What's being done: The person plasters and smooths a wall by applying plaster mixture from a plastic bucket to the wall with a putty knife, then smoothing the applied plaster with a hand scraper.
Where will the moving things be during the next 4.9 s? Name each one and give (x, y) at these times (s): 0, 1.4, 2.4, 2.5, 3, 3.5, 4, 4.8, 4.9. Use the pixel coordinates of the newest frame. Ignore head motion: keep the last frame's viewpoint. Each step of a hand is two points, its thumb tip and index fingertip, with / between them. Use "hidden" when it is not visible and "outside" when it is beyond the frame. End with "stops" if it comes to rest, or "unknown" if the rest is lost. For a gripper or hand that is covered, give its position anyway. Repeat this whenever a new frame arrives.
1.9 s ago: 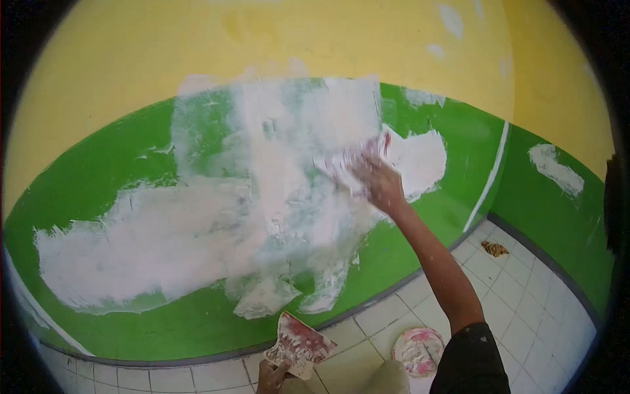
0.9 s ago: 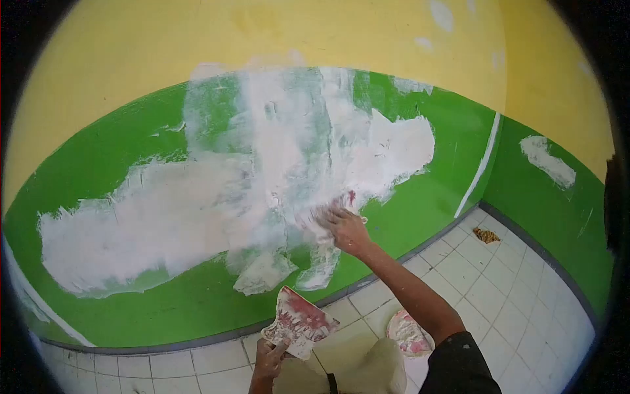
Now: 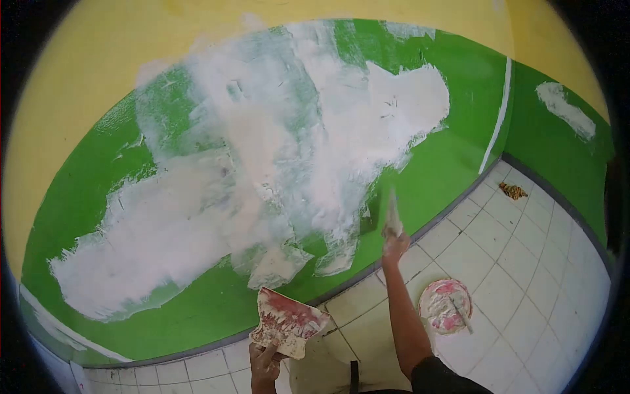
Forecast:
red plaster-caked hand scraper: (286, 322) (282, 327) (285, 334) (286, 335) (286, 342) (280, 339) (279, 333) (329, 336) (330, 332)
plaster-coated wide hand scraper: (393, 214) (314, 287) (317, 131) (312, 90) (340, 310) (332, 319) (376, 286) (367, 310) (373, 301)
left hand: (276, 341)/(274, 325) (271, 344)/(271, 333) (273, 352)/(277, 341) (274, 352)/(279, 341) (277, 359)/(279, 343) (271, 356)/(271, 337) (273, 353)/(271, 337) (315, 358)/(322, 337) (316, 357)/(319, 336)
right hand: (386, 239)/(389, 237) (317, 297)/(321, 289) (323, 138)/(336, 119) (330, 72)/(327, 75) (360, 327)/(364, 307) (348, 324)/(335, 318) (392, 297)/(397, 286) (386, 308)/(373, 297) (389, 303)/(378, 293)

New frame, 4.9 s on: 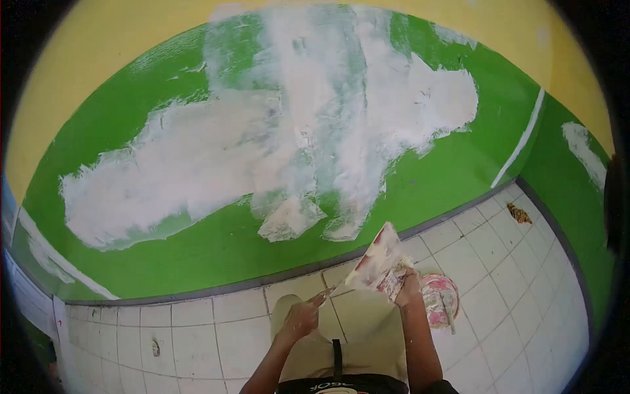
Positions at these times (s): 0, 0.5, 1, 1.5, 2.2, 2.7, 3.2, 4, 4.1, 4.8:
red plaster-caked hand scraper: (336, 290) (277, 279) (288, 275) (277, 282) (267, 279) (262, 286) (267, 289) (270, 287) (270, 287) (258, 302)
plaster-coated wide hand scraper: (383, 264) (359, 241) (375, 163) (369, 229) (351, 259) (358, 189) (377, 230) (354, 249) (355, 232) (346, 27)
left hand: (317, 313)/(324, 292) (270, 297)/(269, 287) (279, 289)/(279, 278) (272, 294)/(270, 286) (259, 290)/(256, 281) (254, 296)/(253, 288) (257, 298)/(253, 289) (260, 298)/(255, 287) (257, 296)/(254, 286) (248, 314)/(245, 301)
right hand: (397, 269)/(388, 258) (376, 236)/(372, 234) (393, 152)/(386, 152) (363, 243)/(365, 242) (360, 261)/(358, 258) (379, 182)/(373, 178) (381, 235)/(378, 236) (366, 248)/(363, 247) (367, 228)/(365, 225) (355, 34)/(358, 34)

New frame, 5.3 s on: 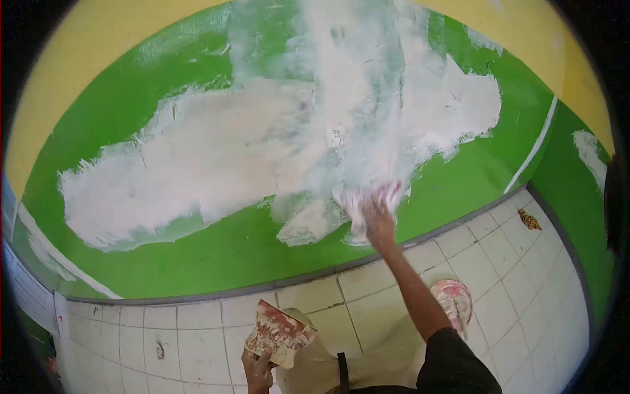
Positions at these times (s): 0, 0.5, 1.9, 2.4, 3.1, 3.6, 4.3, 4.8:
red plaster-caked hand scraper: (279, 334) (293, 336) (271, 335) (280, 333) (282, 336) (287, 328) (334, 313) (370, 308)
plaster-coated wide hand scraper: (370, 202) (397, 174) (326, 246) (340, 288) (322, 344) (369, 376) (357, 357) (389, 341)
left hand: (270, 347)/(263, 333) (283, 351)/(276, 334) (257, 349)/(261, 337) (263, 341)/(266, 330) (264, 338)/(274, 324) (272, 331)/(276, 320) (319, 330)/(333, 326) (358, 327)/(364, 320)
right hand: (366, 221)/(362, 205) (397, 203)/(400, 186) (333, 254)/(333, 242) (371, 305)/(363, 294) (332, 355)/(326, 344) (366, 392)/(371, 387) (345, 373)/(351, 370) (374, 364)/(387, 363)

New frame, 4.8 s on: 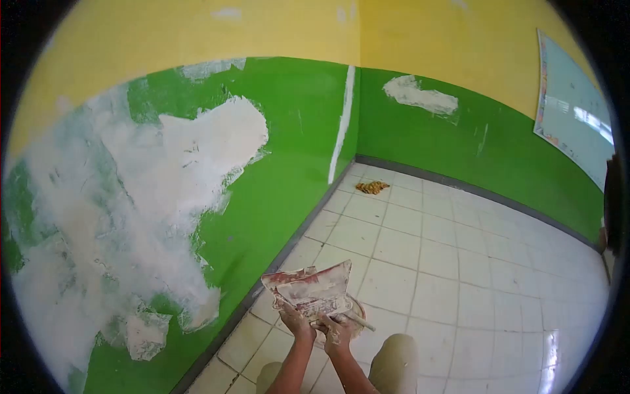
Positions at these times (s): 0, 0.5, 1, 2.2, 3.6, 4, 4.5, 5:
plaster-coated wide hand scraper: (317, 293) (312, 263) (318, 253) (287, 277) (351, 226) (364, 204) (381, 193) (412, 169)
pink plastic plaster bucket: (343, 318) (334, 320) (332, 321) (325, 320) (399, 228) (403, 220) (416, 206) (428, 191)
long-handled putty knife: (359, 320) (349, 316) (344, 316) (339, 321) (408, 240) (408, 234) (419, 221) (433, 206)
left hand: (282, 302)/(284, 298) (279, 269)/(280, 267) (289, 258)/(289, 260) (256, 287)/(259, 285) (323, 226)/(323, 225) (344, 203)/(342, 206) (362, 185)/(358, 189) (394, 158)/(387, 164)
right hand: (323, 315)/(332, 307) (363, 309)/(373, 310) (352, 314)/(360, 315) (347, 318)/(361, 317) (419, 246)/(415, 244) (418, 242)/(416, 238) (427, 231)/(424, 228) (440, 221)/(439, 220)

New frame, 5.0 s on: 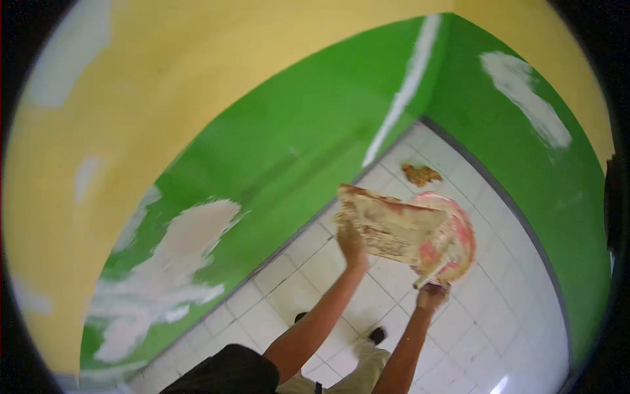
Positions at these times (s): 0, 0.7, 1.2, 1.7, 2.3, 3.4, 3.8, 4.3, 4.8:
red plaster-caked hand scraper: hidden hidden (396, 186) (402, 216) (414, 217) hidden hidden hidden hidden
plaster-coated wide hand scraper: (390, 227) (409, 208) (427, 209) (416, 241) (432, 237) (428, 239) (413, 242) (428, 240) (440, 250)
pink plastic plaster bucket: (442, 237) (468, 204) (465, 207) (462, 223) (459, 233) (465, 239) stops
long-handled putty knife: (436, 264) (479, 228) (473, 227) (477, 222) (470, 236) (471, 250) (466, 251) stops
crumpled orange-brown rag: (420, 174) (420, 174) (420, 174) (420, 174) (420, 174) (420, 174) (418, 275) (448, 298) (482, 331)
left hand: (349, 218)/(352, 214) (366, 220)/(372, 218) (384, 211)/(389, 212) (393, 237)/(386, 231) (407, 228)/(407, 229) (404, 237)/(410, 237) (391, 240)/(393, 238) (407, 237)/(410, 235) (420, 246)/(422, 243)
right hand: (443, 283)/(445, 278) (491, 241)/(485, 230) (486, 240)/(482, 231) (486, 247)/(483, 242) (483, 245)/(480, 241) (445, 259)/(448, 246) (431, 280)/(427, 270) (464, 304)/(465, 301) (493, 312)/(494, 307)

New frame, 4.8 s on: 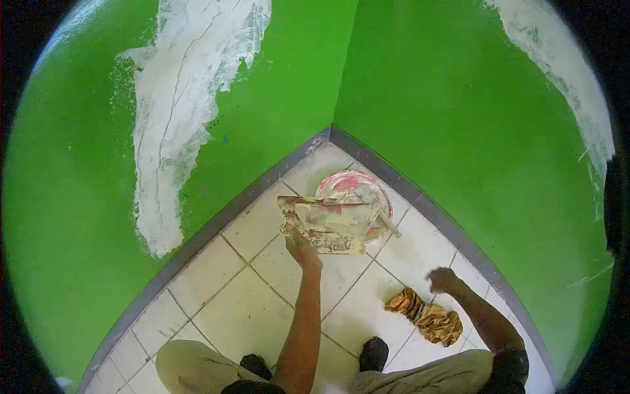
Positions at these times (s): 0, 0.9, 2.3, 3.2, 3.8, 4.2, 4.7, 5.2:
red plaster-caked hand scraper: hidden (306, 198) (307, 196) (285, 209) (285, 210) (286, 213) (284, 224) (306, 225)
plaster-coated wide hand scraper: (327, 225) (373, 202) (349, 202) (313, 216) (313, 216) (312, 220) (311, 239) (328, 244)
long-handled putty knife: (384, 218) (384, 218) (384, 218) (380, 198) (396, 217) (380, 212) (356, 203) (366, 191)
left hand: (291, 225)/(293, 220) (297, 213)/(301, 209) (299, 216)/(302, 205) (273, 216)/(276, 215) (270, 221)/(277, 217) (269, 219)/(274, 215) (268, 221)/(274, 225) (288, 217)/(297, 224)
right hand: (430, 287)/(427, 279) (407, 201)/(398, 199) (337, 215)/(337, 211) (403, 214)/(399, 203) (417, 228)/(415, 221) (396, 222)/(394, 215) (372, 214)/(369, 203) (383, 211)/(381, 202)

